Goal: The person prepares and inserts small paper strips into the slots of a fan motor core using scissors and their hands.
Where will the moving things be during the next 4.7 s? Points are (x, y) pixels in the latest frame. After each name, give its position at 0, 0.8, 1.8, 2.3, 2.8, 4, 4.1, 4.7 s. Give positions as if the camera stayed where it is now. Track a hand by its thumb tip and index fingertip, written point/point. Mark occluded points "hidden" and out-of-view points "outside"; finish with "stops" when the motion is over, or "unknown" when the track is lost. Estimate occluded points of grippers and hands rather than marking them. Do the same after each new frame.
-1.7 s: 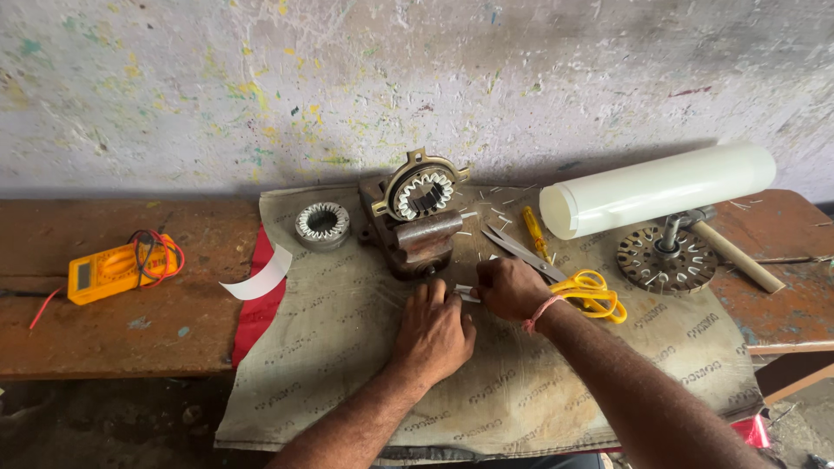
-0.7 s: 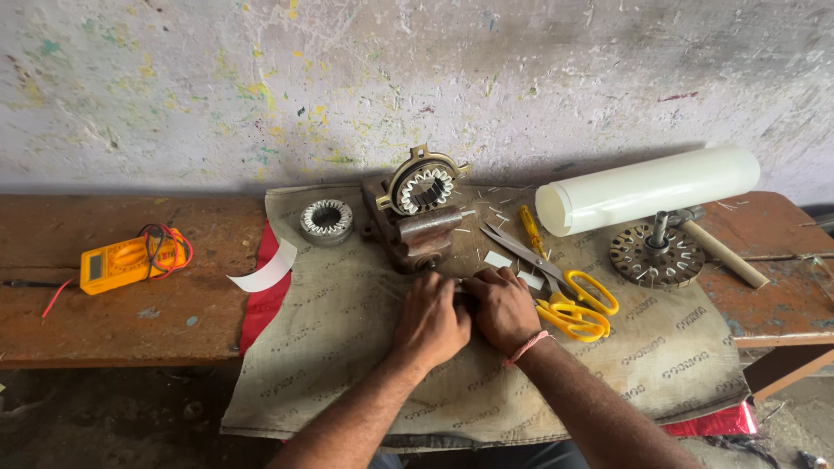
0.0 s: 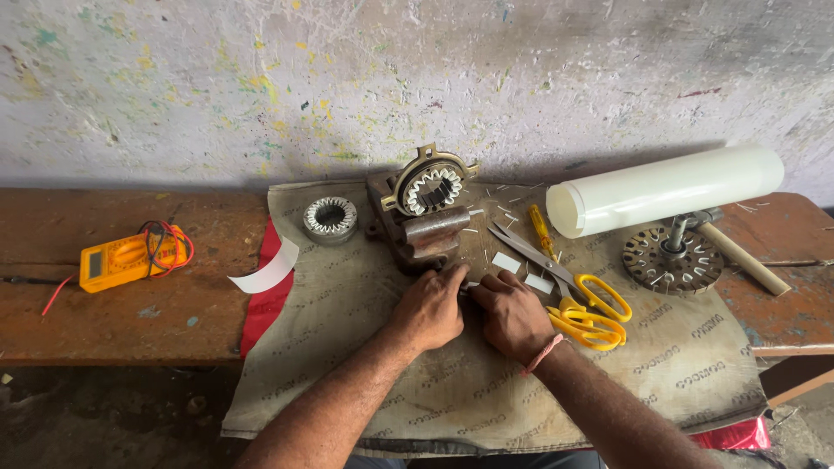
smaller yellow-handled scissors: (528, 309) (525, 318) (502, 306) stops
small white folded paper strip: (467, 284) (466, 283) (431, 205) (419, 193) (420, 194) (433, 301) (431, 299) (505, 355)
left hand: (451, 305)/(462, 263) (453, 286)/(462, 262) (374, 266)/(366, 264) (376, 270)/(367, 269) (376, 271)/(367, 270) (422, 308)/(421, 294) (426, 305)/(424, 298) (505, 353)/(497, 354)
right hand: (485, 314)/(470, 296) (485, 314)/(479, 304) (444, 215)/(444, 216) (438, 213)/(426, 203) (439, 207)/(423, 193) (444, 305)/(442, 295) (470, 298)/(468, 287) (568, 312)/(560, 275)

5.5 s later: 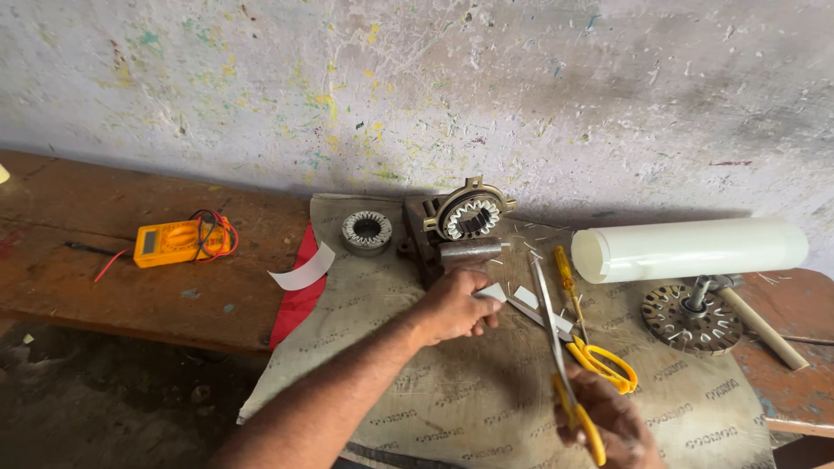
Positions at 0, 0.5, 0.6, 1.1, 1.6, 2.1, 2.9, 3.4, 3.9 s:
large yellow-handled scissors: (556, 354) (510, 367) (511, 367) (510, 366) (511, 369) (610, 312) (596, 306) stops
small white folded paper strip: (491, 293) (476, 286) (477, 285) (477, 284) (477, 286) (467, 317) (487, 337) stops
left hand: (495, 303)/(495, 293) (483, 291)/(481, 300) (483, 289)/(484, 297) (483, 291)/(481, 304) (486, 294)/(480, 306) (468, 316)/(474, 310) (485, 328)/(484, 306) (477, 330)/(478, 320) (472, 330)/(474, 324)
right hand: (584, 431)/(564, 373) (541, 445)/(526, 385) (538, 446)/(525, 384) (538, 448)/(527, 390) (540, 445)/(532, 394) (619, 344)/(621, 331) (500, 333)/(496, 314) (493, 332)/(491, 324) (496, 330)/(494, 326)

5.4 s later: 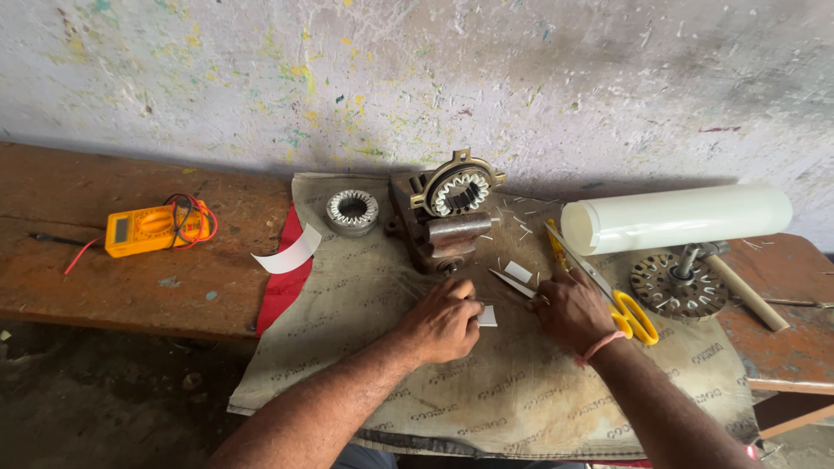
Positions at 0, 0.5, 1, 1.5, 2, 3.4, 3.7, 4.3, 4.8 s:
smaller yellow-handled scissors: (553, 305) (571, 297) (568, 341) (562, 340) (557, 335) (545, 330) (545, 335) (559, 329) (535, 283)
left hand: (472, 327)/(473, 316) (487, 330)/(476, 309) (489, 330)/(474, 319) (488, 332)/(472, 321) (490, 326)/(475, 314) (466, 318)/(482, 289) (467, 315)/(481, 293) (482, 303)/(474, 290) (483, 305)/(469, 287)
right hand: (532, 302)/(539, 296) (556, 281)/(552, 269) (518, 311)/(522, 309) (504, 308)/(516, 312) (517, 299)/(520, 297) (502, 330)/(493, 310) (508, 337)/(493, 316) (516, 344)/(493, 323) (519, 309)/(497, 277)

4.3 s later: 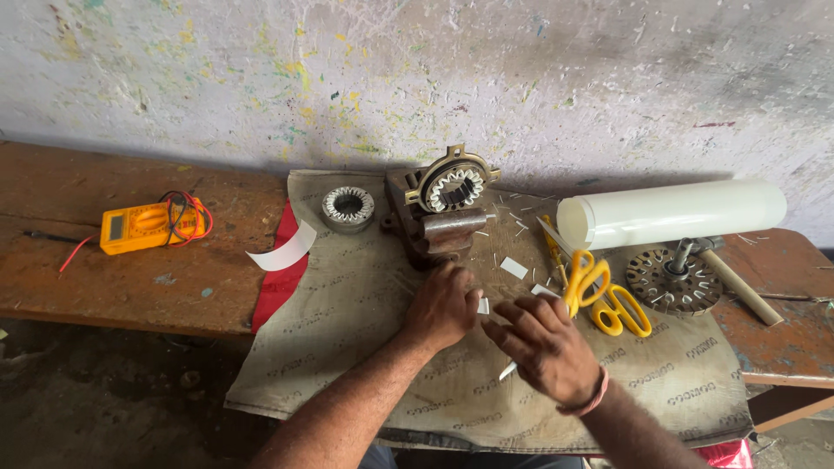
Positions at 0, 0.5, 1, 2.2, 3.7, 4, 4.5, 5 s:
large yellow-handled scissors: (599, 283) (599, 283) (596, 277) (577, 191) (537, 156) (536, 154) (529, 158) (526, 161)
smaller yellow-handled scissors: (554, 322) (531, 277) (527, 283) stops
small white folded paper strip: (482, 306) (479, 303) (472, 302) (477, 171) (498, 102) stops
left hand: (478, 297)/(470, 284) (479, 299)/(465, 281) (472, 309)/(466, 293) (479, 171)/(477, 168) (502, 100)/(500, 102) stops
right hand: (511, 337)/(488, 316) (514, 302)/(492, 271) (611, 319)/(608, 300) (564, 269)/(545, 216) (518, 232)/(511, 182) stops

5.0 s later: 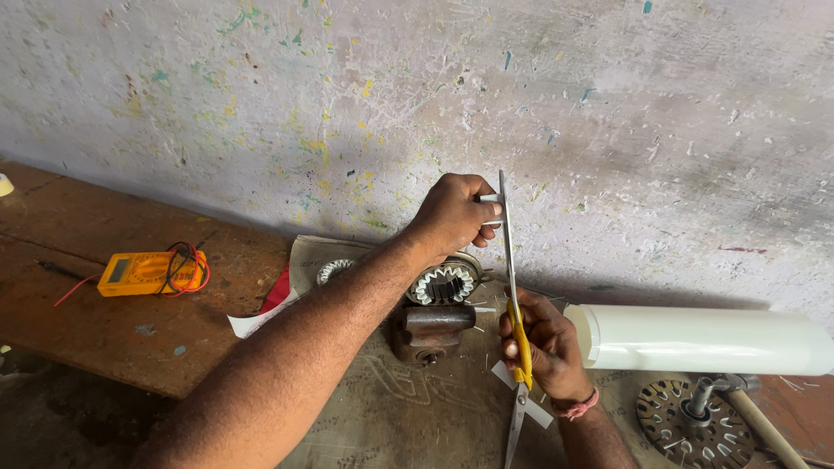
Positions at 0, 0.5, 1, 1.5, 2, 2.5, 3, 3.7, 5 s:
large yellow-handled scissors: (511, 278) (515, 278) (514, 279) (513, 321) (500, 329) stops
small white folded paper strip: (493, 208) (498, 217) (491, 207) (408, 308) (394, 350) (401, 392) (398, 376) (453, 317) (443, 306)
left hand: (497, 207)/(496, 210) (502, 218)/(502, 221) (501, 214)/(495, 217) (424, 324)/(406, 320) (383, 350)/(387, 340) (392, 386)/(392, 387) (391, 373)/(389, 376) (394, 262)/(393, 258) (444, 280)/(457, 281)
right hand: (508, 343)/(508, 292) (509, 342)/(510, 291) (506, 334)/(516, 287) (513, 340)/(514, 327) (452, 356)/(453, 342) (410, 401)/(412, 392) (395, 403)/(396, 374) (444, 326)/(457, 316) (437, 312)/(441, 306)

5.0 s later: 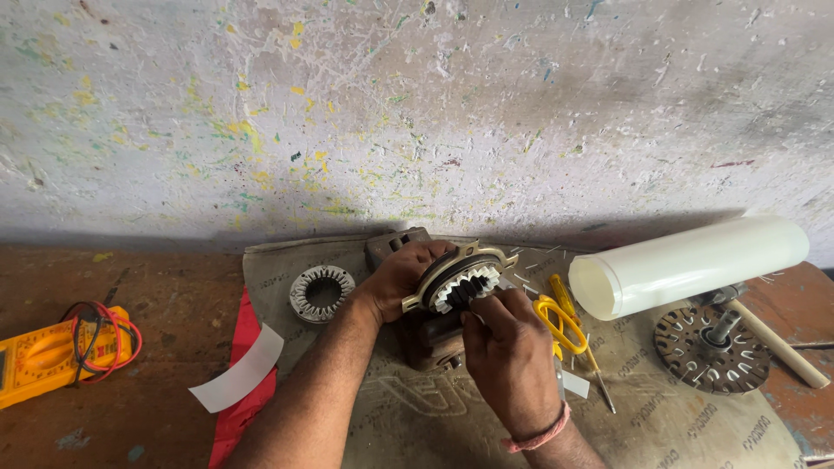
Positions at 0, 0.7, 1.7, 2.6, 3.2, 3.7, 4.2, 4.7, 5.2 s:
right hand: (467, 316)/(471, 308) (472, 316)/(495, 303) (506, 322)/(477, 237) (483, 317)/(469, 277) (482, 311)/(469, 269) (481, 311)/(466, 271) (489, 307)/(470, 269) (482, 303)/(468, 268) (478, 302)/(471, 252)

